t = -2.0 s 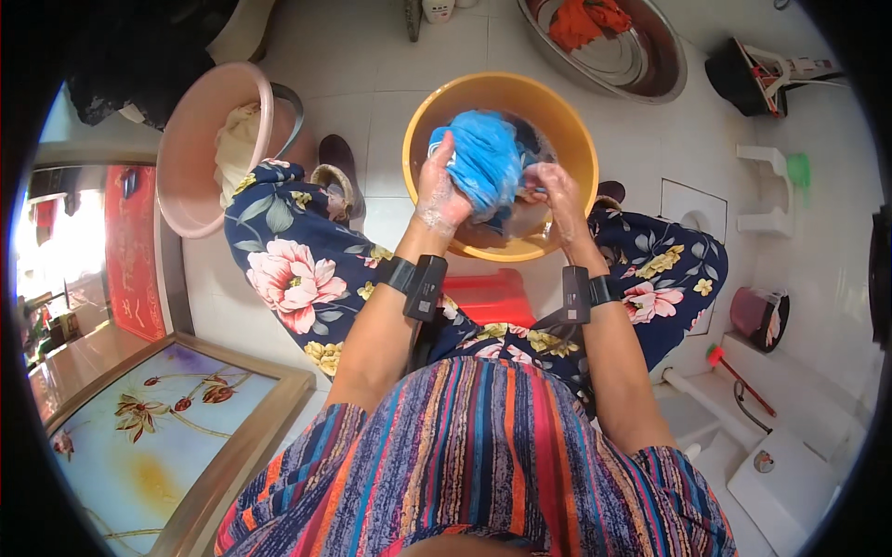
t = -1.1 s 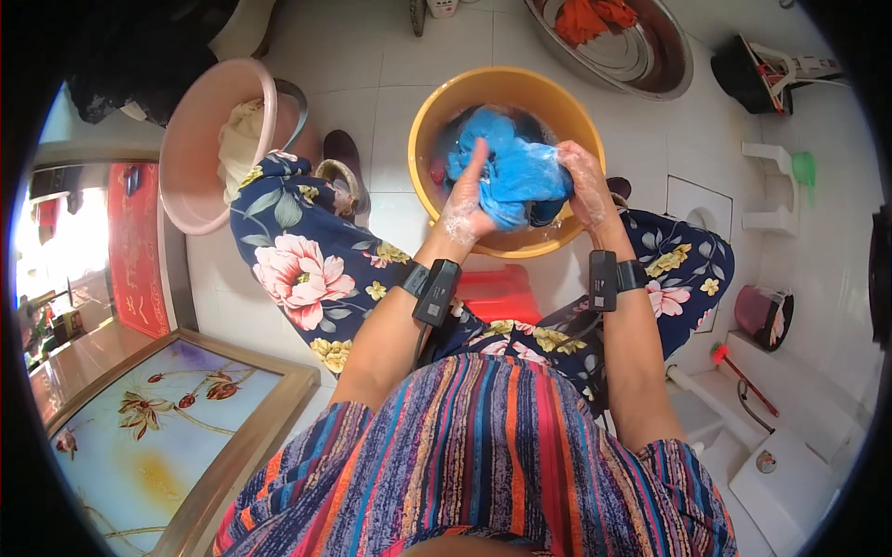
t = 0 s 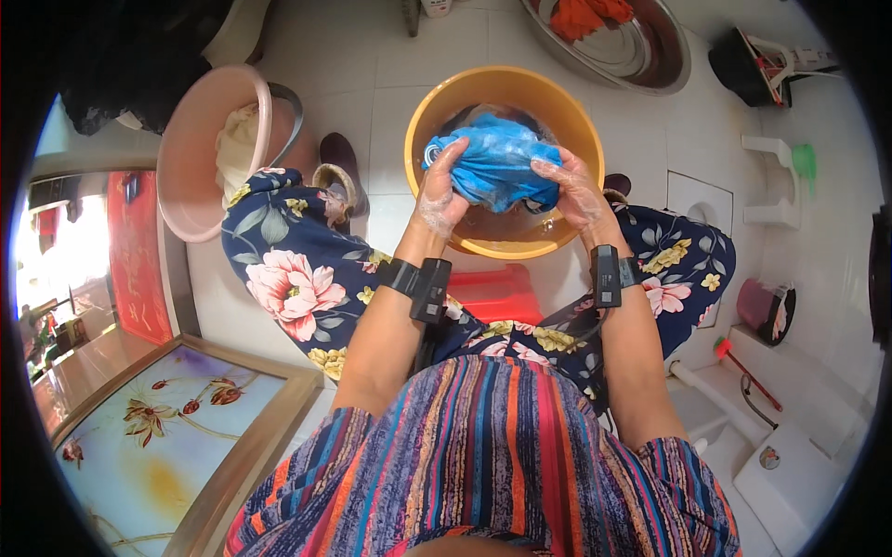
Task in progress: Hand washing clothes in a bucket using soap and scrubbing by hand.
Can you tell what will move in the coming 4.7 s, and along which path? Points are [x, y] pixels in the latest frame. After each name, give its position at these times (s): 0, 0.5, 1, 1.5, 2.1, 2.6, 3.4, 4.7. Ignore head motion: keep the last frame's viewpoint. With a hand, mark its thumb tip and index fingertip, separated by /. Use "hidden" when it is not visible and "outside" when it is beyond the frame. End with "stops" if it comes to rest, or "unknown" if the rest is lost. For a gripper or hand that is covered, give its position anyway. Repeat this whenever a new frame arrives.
blue garment with black stripes: [495, 164] [501, 172] [485, 165] [478, 174] [475, 169] [508, 184] [484, 166] [515, 174]
left hand: [468, 139]/[478, 132] [483, 155]/[501, 143] [482, 157]/[493, 151] [479, 179]/[494, 171] [470, 181]/[486, 174] [481, 146]/[500, 144] [487, 160]/[498, 157] [470, 146]/[449, 132]
right hand: [536, 160]/[526, 150] [528, 154]/[518, 140] [494, 153]/[511, 141] [485, 166]/[502, 169] [467, 185]/[485, 193] [549, 151]/[532, 157] [507, 154]/[517, 145] [563, 157]/[556, 146]

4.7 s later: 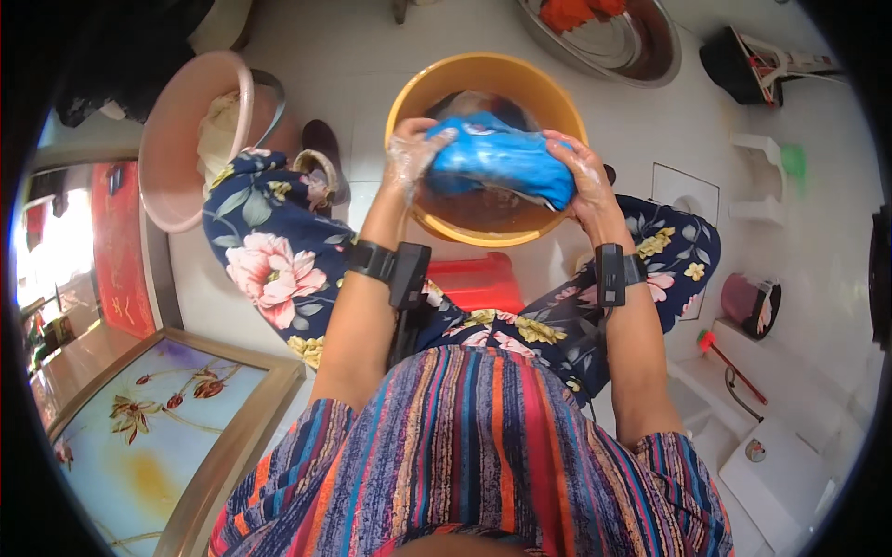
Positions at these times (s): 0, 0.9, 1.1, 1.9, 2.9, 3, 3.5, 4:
blue garment with black stripes: [499, 162] [485, 191] [477, 202] [541, 110] [463, 179] [462, 202] [468, 170] [438, 151]
left hand: [455, 132]/[434, 118] [453, 197]/[449, 199] [440, 200]/[435, 203] [582, 84]/[570, 52] [463, 183]/[453, 149] [458, 196]/[454, 177] [450, 136]/[450, 132] [425, 121]/[450, 135]
right hand: [548, 145]/[542, 135] [501, 198]/[497, 195] [502, 204]/[497, 202] [616, 43]/[591, 0] [483, 196]/[491, 180] [487, 206]/[491, 201] [494, 155]/[499, 144] [424, 154]/[434, 151]

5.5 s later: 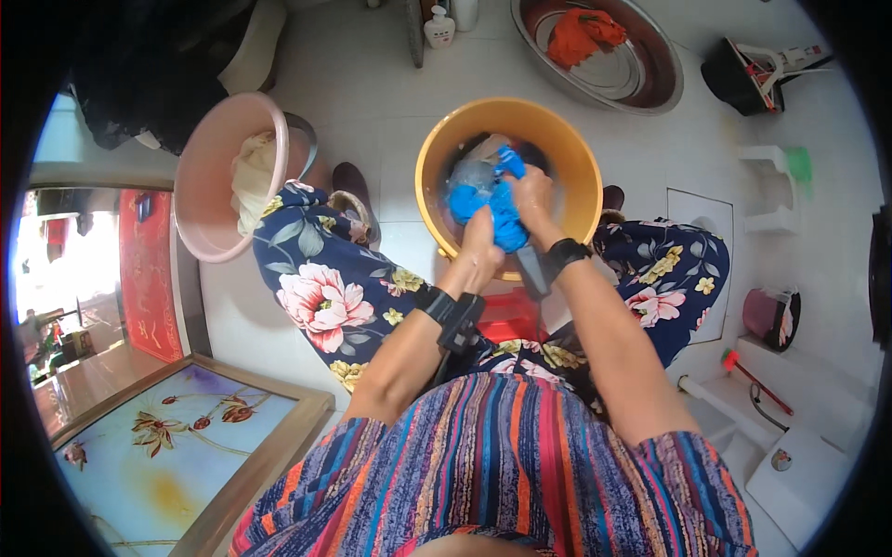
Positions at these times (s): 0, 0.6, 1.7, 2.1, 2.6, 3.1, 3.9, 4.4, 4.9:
blue garment with black stripes: [493, 206] [497, 202] [451, 205] [494, 206] [478, 213] [466, 229] [498, 208] [449, 214] [499, 209]
left hand: [491, 194]/[503, 194] [496, 186]/[502, 182] [464, 187]/[477, 185] [477, 166]/[501, 171] [457, 168]/[482, 180] [465, 185]/[488, 193] [464, 170]/[464, 164] [464, 181]/[474, 188] [475, 163]/[490, 164]
right hand: [500, 179]/[507, 181] [516, 194]/[530, 186] [470, 189]/[474, 192] [504, 188]/[499, 174] [459, 225]/[461, 218] [476, 209]/[476, 199] [522, 214]/[513, 195] [457, 208]/[461, 208] [503, 175]/[498, 168]

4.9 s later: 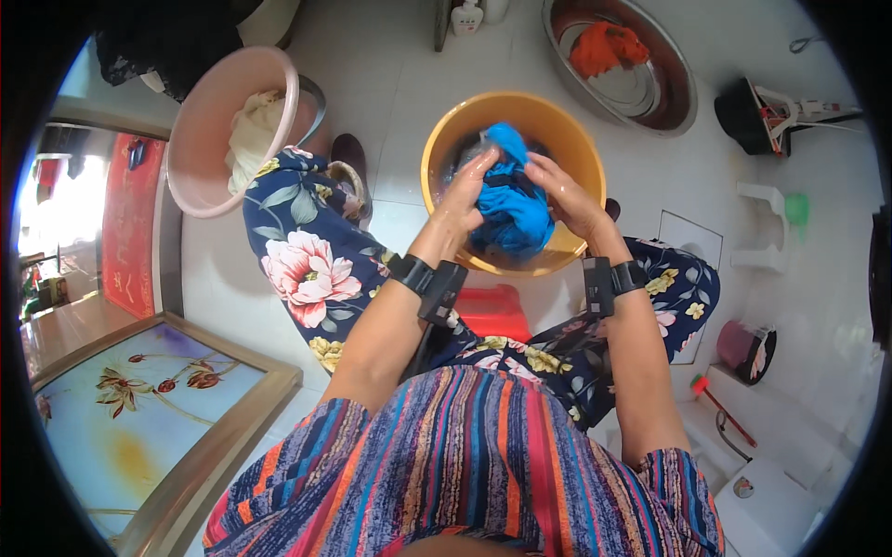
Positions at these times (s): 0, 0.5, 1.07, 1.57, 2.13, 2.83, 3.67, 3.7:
blue garment with black stripes: [510, 202] [549, 162] [531, 132] [555, 125] [526, 207] [501, 195] stops
left hand: [495, 152]/[509, 156] [445, 139]/[441, 108] [380, 58]/[357, 63] [312, 7]/[378, 9] unknown
right hand: [524, 169]/[516, 162] [686, 102]/[674, 104] [738, 135]/[726, 135] [768, 145]/[745, 117] [645, 184]/[600, 171] [469, 198]/[469, 191] [536, 177]/[516, 187] [540, 185]/[518, 192]

